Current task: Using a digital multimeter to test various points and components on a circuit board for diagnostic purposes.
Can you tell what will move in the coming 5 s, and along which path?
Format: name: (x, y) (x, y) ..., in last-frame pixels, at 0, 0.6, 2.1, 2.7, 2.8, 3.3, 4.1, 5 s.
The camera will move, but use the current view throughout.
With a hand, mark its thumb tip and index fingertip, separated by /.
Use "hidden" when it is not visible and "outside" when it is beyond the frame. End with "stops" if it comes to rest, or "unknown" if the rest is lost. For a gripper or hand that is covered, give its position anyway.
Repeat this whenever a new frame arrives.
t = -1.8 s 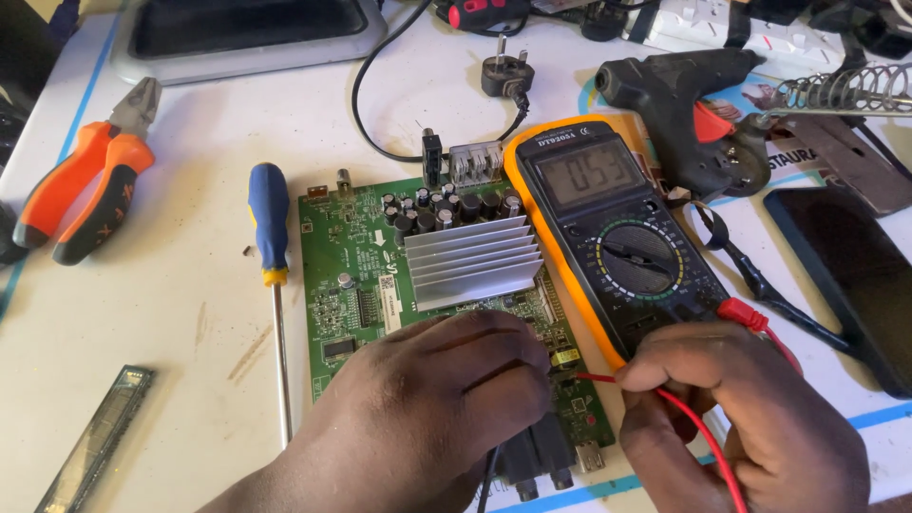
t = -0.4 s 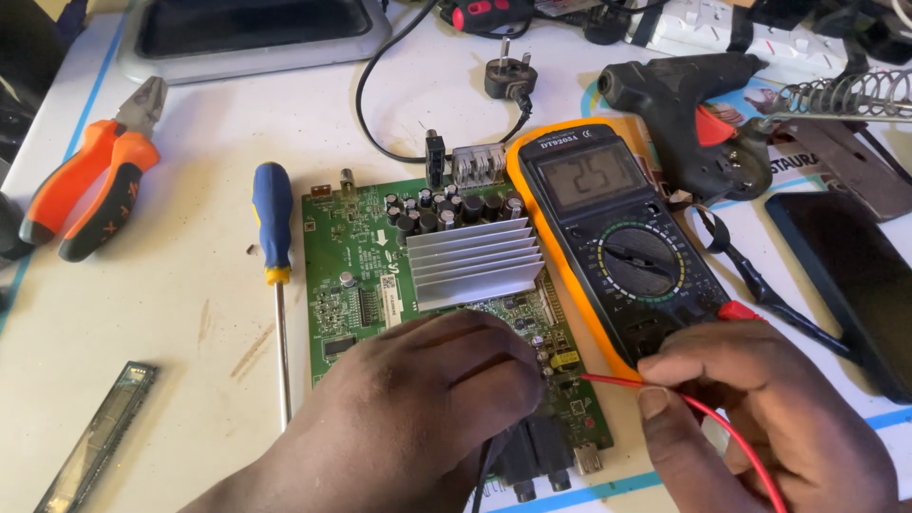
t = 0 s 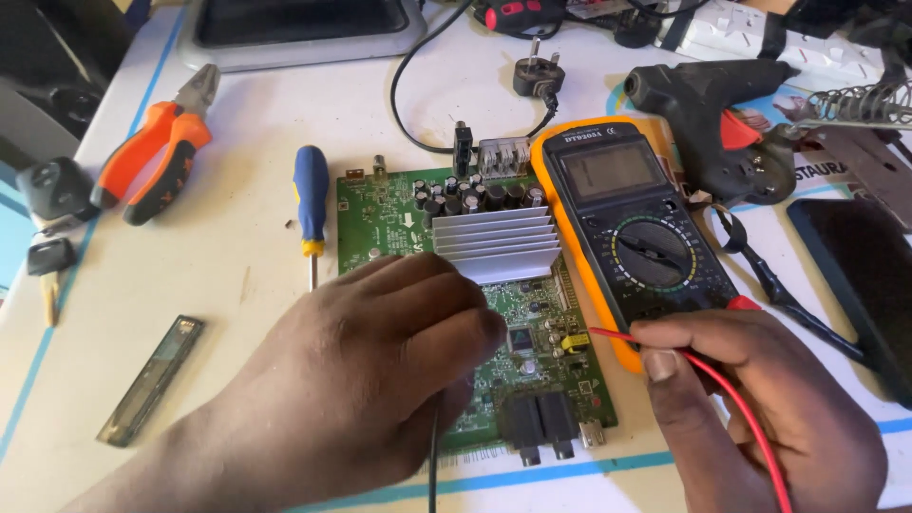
red multimeter test lead: (687, 356) (572, 397) (545, 376) (538, 376) (540, 375) (539, 378) (539, 376) (547, 398)
black multimeter test lead: (435, 427) (406, 451) (397, 398) stops
left hand: (468, 344)/(475, 358) (413, 386)/(424, 388) (408, 365)/(411, 373) (411, 365)/(411, 375) (412, 365)/(411, 376) (415, 364)/(415, 374) (410, 358)/(421, 369) (404, 358)/(421, 368)
right hand: (658, 345)/(643, 337) (547, 389)/(552, 375) (531, 386)/(520, 372) (521, 383)/(509, 392) (524, 388)/(509, 391) (524, 389)/(507, 387) (524, 384)/(512, 369) (549, 435)/(533, 386)

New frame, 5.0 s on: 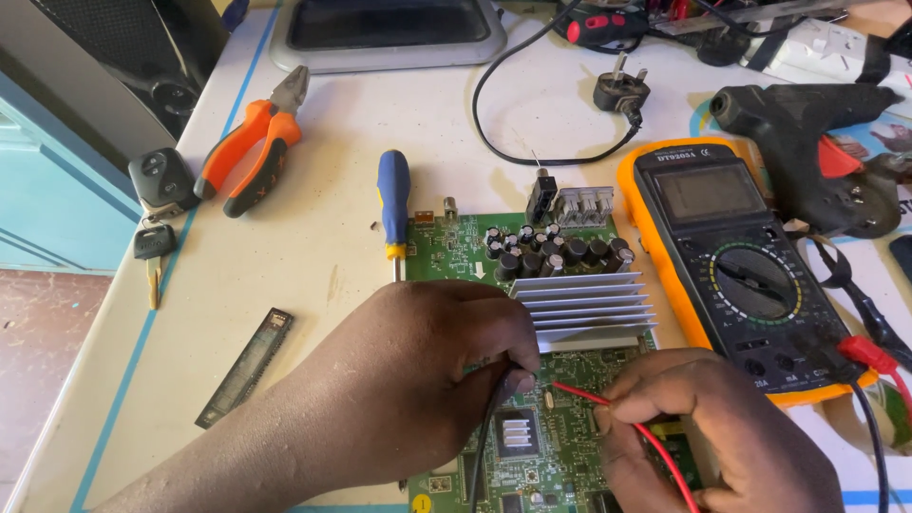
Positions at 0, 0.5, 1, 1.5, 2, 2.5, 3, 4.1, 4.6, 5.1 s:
black multimeter test lead: (490, 408) (490, 406) (492, 408) (493, 409) (493, 408) (494, 409) (494, 409) (497, 408) (497, 408) (482, 425)
left hand: (502, 371)/(522, 383) (506, 370)/(527, 383) (504, 370)/(527, 389) (518, 376)/(524, 386) (522, 379)/(523, 388) (508, 375)/(527, 393) (507, 375)/(529, 393) (509, 372)/(528, 393) (511, 374)/(528, 395) (518, 380)/(525, 388)
right hand: (639, 465)/(618, 411) (610, 418)/(608, 411) (623, 418)/(621, 421) (618, 416)/(616, 413) (613, 412)/(613, 409) (622, 414)/(616, 415) (617, 420)/(609, 422) (622, 421)/(612, 417) (619, 423)/(611, 419) (621, 412)/(605, 390)

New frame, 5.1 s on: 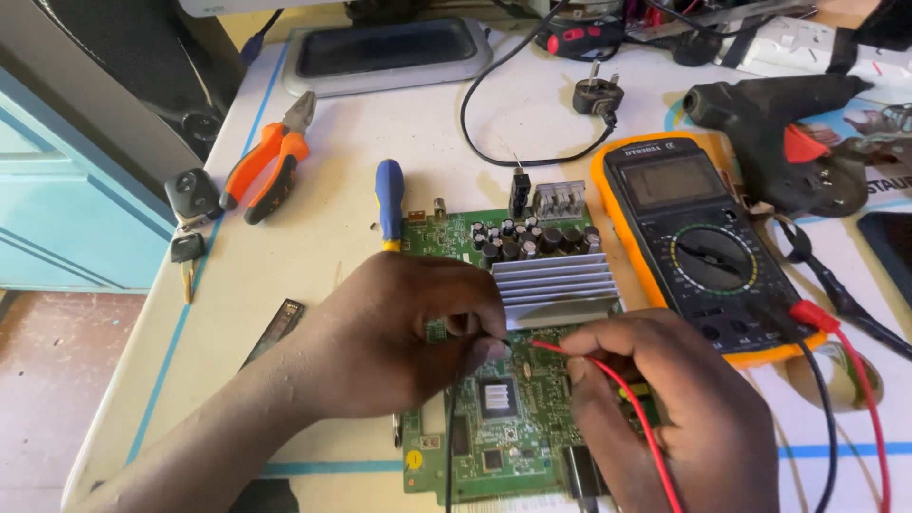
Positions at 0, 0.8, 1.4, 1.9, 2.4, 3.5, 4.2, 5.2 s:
red multimeter test lead: (604, 368) (634, 396) (625, 368) (595, 383) (598, 387) stops
black multimeter test lead: (456, 379) (464, 435) (461, 411) (504, 368) (508, 376) stops
left hand: (489, 341)/(492, 346) (517, 394)/(509, 387) (502, 385)/(497, 377) (496, 378)/(507, 380) (501, 394)/(523, 399) stops
right hand: (584, 370)/(568, 350) (591, 396)/(590, 386) (588, 366)/(587, 363) (568, 376)/(558, 373) (574, 394)/(566, 384) (571, 392)/(563, 386) stops

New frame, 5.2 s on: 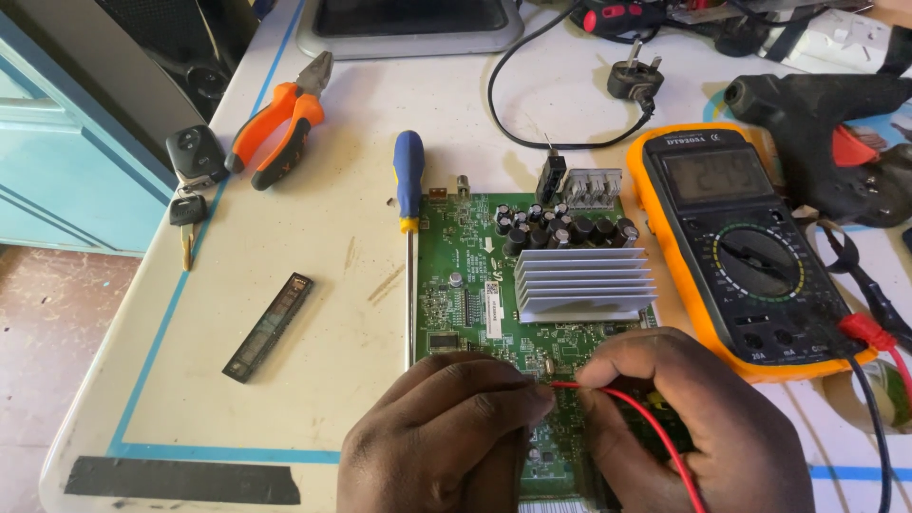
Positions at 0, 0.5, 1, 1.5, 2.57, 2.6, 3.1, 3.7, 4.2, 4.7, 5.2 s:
right hand: (589, 396)/(588, 389) (593, 399)/(587, 388) (590, 397)/(582, 390) (597, 401)/(585, 390) (596, 401)/(584, 390) (596, 402)/(584, 390) (596, 404)/(583, 389) (593, 401)/(585, 388) (600, 409)/(582, 389) (597, 409)/(578, 389) (601, 419)/(577, 390)

